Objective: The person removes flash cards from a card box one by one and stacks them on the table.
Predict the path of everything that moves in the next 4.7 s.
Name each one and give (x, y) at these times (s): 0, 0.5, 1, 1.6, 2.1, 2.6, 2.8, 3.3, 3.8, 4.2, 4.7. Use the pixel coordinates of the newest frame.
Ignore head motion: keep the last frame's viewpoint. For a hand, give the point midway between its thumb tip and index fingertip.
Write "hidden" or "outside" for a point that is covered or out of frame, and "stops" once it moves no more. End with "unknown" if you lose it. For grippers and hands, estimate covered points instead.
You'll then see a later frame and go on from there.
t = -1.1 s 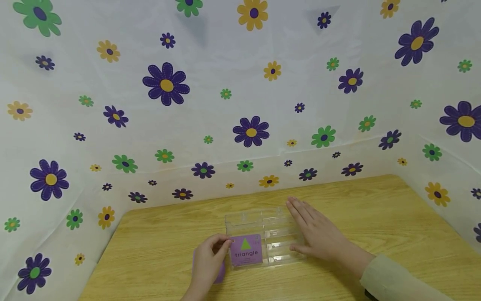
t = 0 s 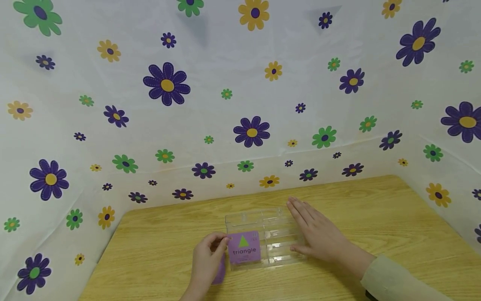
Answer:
purple triangle flash card: (244, 247) (242, 247) (237, 248) (231, 250) (226, 252) (218, 253) (215, 254) (209, 256) (207, 260) stops
left hand: (222, 233) (220, 232) (216, 233) (210, 235) (205, 235) (197, 237) (194, 238) (189, 240) (188, 243) stops

